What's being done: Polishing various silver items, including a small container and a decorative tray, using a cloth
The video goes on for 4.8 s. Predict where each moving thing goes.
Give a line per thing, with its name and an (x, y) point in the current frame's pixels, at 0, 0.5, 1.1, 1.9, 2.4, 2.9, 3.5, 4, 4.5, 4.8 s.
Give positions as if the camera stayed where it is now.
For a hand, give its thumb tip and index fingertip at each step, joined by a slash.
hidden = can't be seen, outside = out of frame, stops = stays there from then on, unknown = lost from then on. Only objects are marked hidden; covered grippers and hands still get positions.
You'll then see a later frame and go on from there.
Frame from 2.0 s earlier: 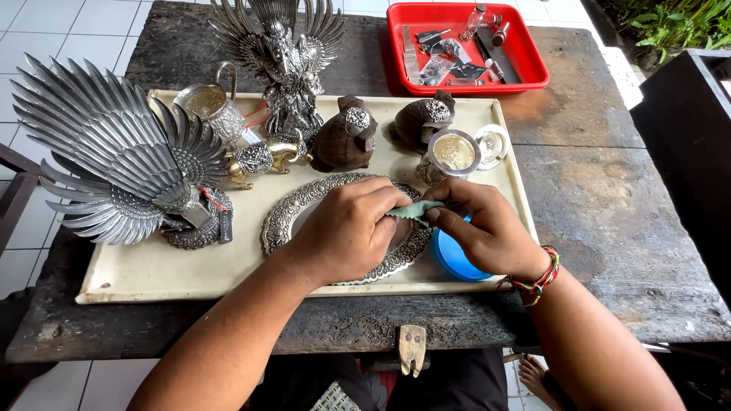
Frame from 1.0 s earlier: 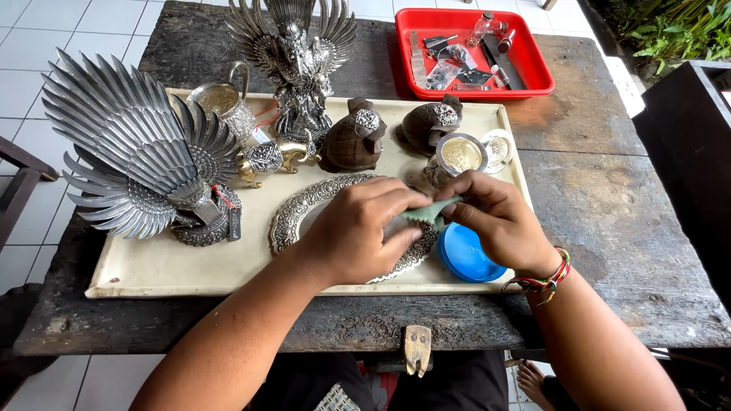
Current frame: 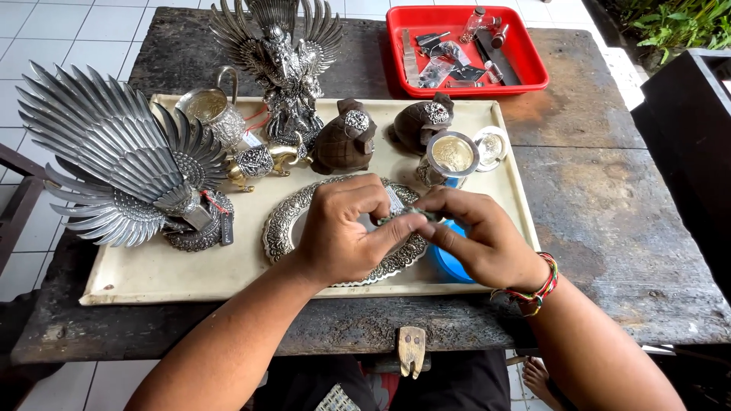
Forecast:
green polishing cloth: (420, 215) (409, 207) (422, 203) (448, 196) (456, 210) (439, 207) (430, 238) (415, 239) (399, 239) (388, 239)
small silver spoon: hidden (406, 203) hidden hidden (464, 185) (448, 186) (381, 213) (363, 188) (361, 188) (373, 171)
left hand: (418, 215)/(384, 226) (411, 204)/(411, 198) (371, 173)/(364, 191) (426, 229)/(417, 239) (428, 239)/(411, 253) (424, 215)/(400, 229) (417, 213)/(448, 195) (362, 187)/(414, 169) (357, 198)/(409, 169) (373, 177)/(401, 134)
right hand: (422, 221)/(414, 222) (420, 219)/(410, 221) (440, 201)/(435, 221) (442, 212)/(441, 200) (461, 198)/(462, 230) (428, 238)/(418, 207) (406, 245)/(417, 247) (388, 270)/(382, 254) (386, 275)/(366, 246) (380, 255)/(361, 221)

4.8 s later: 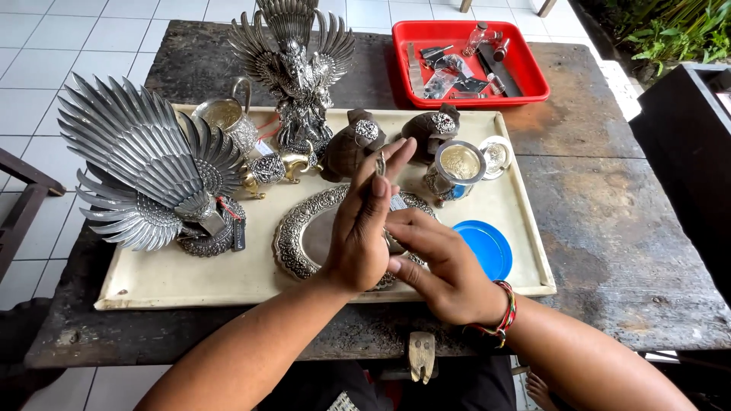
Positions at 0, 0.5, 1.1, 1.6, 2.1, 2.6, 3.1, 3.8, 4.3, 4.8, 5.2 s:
green polishing cloth: (395, 244) (417, 245) (403, 199) (377, 220) (381, 249) (382, 267) (381, 270) (383, 267) (433, 221) (457, 218) (470, 248)
small silver spoon: (382, 179) (394, 219) (381, 215) (370, 198) hidden hidden hidden hidden hidden (277, 225) (277, 225)
left hand: (382, 184)/(408, 144) (397, 179)/(441, 194) (373, 160)/(410, 165) (360, 166)/(414, 173) (353, 149)/(381, 181) (336, 186)/(338, 184) (293, 192)/(293, 195) (287, 198)/(287, 206) (385, 220)/(381, 196) (431, 208)/(426, 217) (435, 272)/(432, 238)
right hand: (387, 260)/(369, 228) (391, 258)/(398, 260) (414, 221)/(418, 209) (393, 236)/(379, 219) (406, 253)/(402, 249) (389, 289)/(394, 276) (392, 290)/(396, 280) (401, 281)/(393, 272) (442, 221)/(440, 234) (449, 222)/(457, 215) (487, 252)/(478, 248)

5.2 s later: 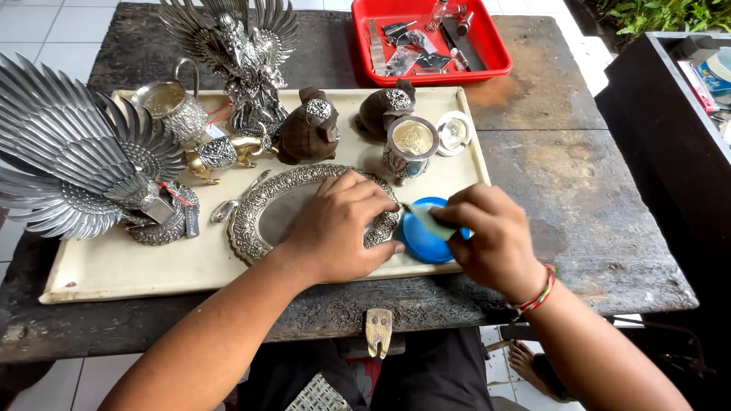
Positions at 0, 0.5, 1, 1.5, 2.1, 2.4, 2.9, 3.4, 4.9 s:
green polishing cloth: (431, 219) (422, 233) (446, 209) (449, 206) (449, 204) (444, 191) (450, 140) (441, 99) (435, 120)
ornate oval silver tray: (313, 217) (313, 217) (317, 218) (313, 209) (301, 180) (293, 119) (334, 199) (299, 167) (335, 172)
small white price tag: (358, 188) (358, 188) (358, 188) (359, 177) (364, 224) (364, 224) hidden hidden hidden
left hand: (395, 245)/(392, 211) (366, 212)/(368, 182) (308, 216)/(299, 173) (300, 194)/(294, 142) (283, 169)/(288, 150) (244, 123)/(259, 110) (255, 202)/(322, 153) (186, 149)/(338, 99) (273, 146)/(365, 123)
right hand: (447, 223)/(438, 218) (434, 249)/(422, 241) (452, 206)/(446, 202) (452, 199)/(446, 196) (452, 198)/(447, 195) (463, 190)/(469, 186) (464, 144)/(477, 149) (466, 99)/(464, 94) (465, 123)/(463, 113)

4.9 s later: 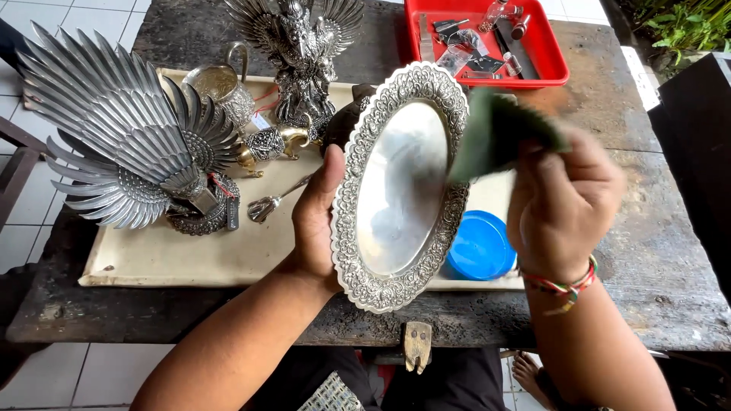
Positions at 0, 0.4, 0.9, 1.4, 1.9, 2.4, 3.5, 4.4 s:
green polishing cloth: (500, 135) (359, 193) (387, 132) (399, 142) (360, 235) (399, 145) (420, 110) (365, 172)
ornate oval silver tray: (401, 186) (370, 160) (381, 167) (388, 180) (379, 162) (392, 186) (391, 175) (320, 133)
left hand: (334, 151)/(426, 132) (288, 138)/(385, 173) (314, 163)/(396, 126) (351, 189)/(420, 161) (310, 184)/(388, 219) (348, 209)/(420, 159) (328, 229)/(413, 165) (245, 190)/(315, 101)
right hand: (535, 142)/(533, 130) (365, 315)/(345, 233) (375, 264)/(369, 158) (375, 242)/(377, 154) (348, 336)/(353, 281) (360, 254)/(368, 172) (368, 246)/(389, 129) (347, 283)/(346, 206)

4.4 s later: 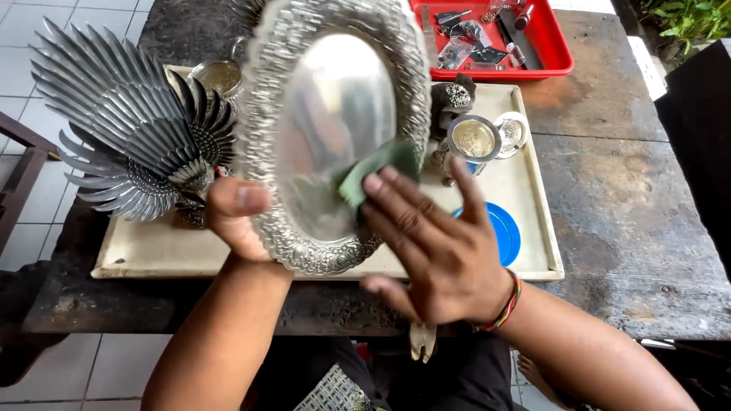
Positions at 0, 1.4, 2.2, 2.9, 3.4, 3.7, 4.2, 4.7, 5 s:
green polishing cloth: (380, 174) (394, 164) (374, 246) (380, 253) (411, 185) (371, 208) (427, 105) (409, 132) (373, 235)
ornate oval silver tray: (336, 135) (398, 166) (378, 150) (386, 162) (386, 163) (378, 154) (401, 162) (401, 164) (410, 154)
left hand: (260, 192)/(330, 102) (367, 208)/(403, 137) (325, 194)/(396, 216) (334, 192)/(421, 223) (328, 189)/(407, 169) (307, 173)/(388, 189) (342, 209)/(416, 135) (348, 197)/(411, 130) (363, 200)/(418, 179)
right hand: (362, 286)/(360, 208) (352, 357)/(361, 262) (380, 324)/(401, 267) (397, 334)/(410, 280) (403, 309)/(393, 211) (372, 336)/(347, 240) (371, 229)/(390, 124) (359, 285)/(368, 183) (364, 349)/(368, 272)

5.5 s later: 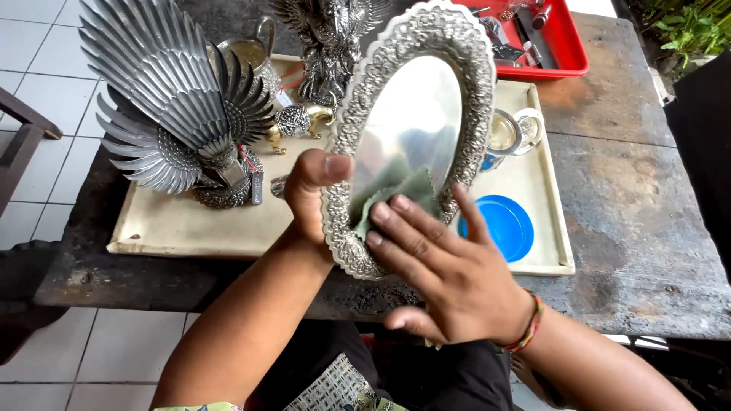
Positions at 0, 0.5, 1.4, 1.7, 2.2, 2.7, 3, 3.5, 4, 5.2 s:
green polishing cloth: (396, 201) (381, 221) (413, 159) (471, 88) (452, 111) (424, 143) (441, 134) (408, 145) (417, 159) (426, 110)
ornate oval silver tray: (409, 139) (417, 144) (427, 123) (443, 121) (421, 115) (422, 118) (429, 123) (421, 119) (423, 119) (435, 129)
left hand: (345, 171)/(402, 187) (325, 181)/(396, 208) (376, 100)/(390, 88) (378, 95)/(405, 93) (338, 80)/(351, 57) (337, 90)/(358, 77) (346, 87)/(384, 81) (334, 90)/(352, 70) (338, 83)/(360, 66) (358, 98)/(379, 99)
right hand: (385, 328)/(369, 239) (375, 339)/(359, 251) (399, 267)/(387, 186) (407, 201)/(428, 116) (393, 219)/(409, 142) (382, 246)/(394, 163) (382, 241)/(403, 160) (376, 241)/(385, 166) (398, 240)/(395, 185) (377, 206)/(395, 121)

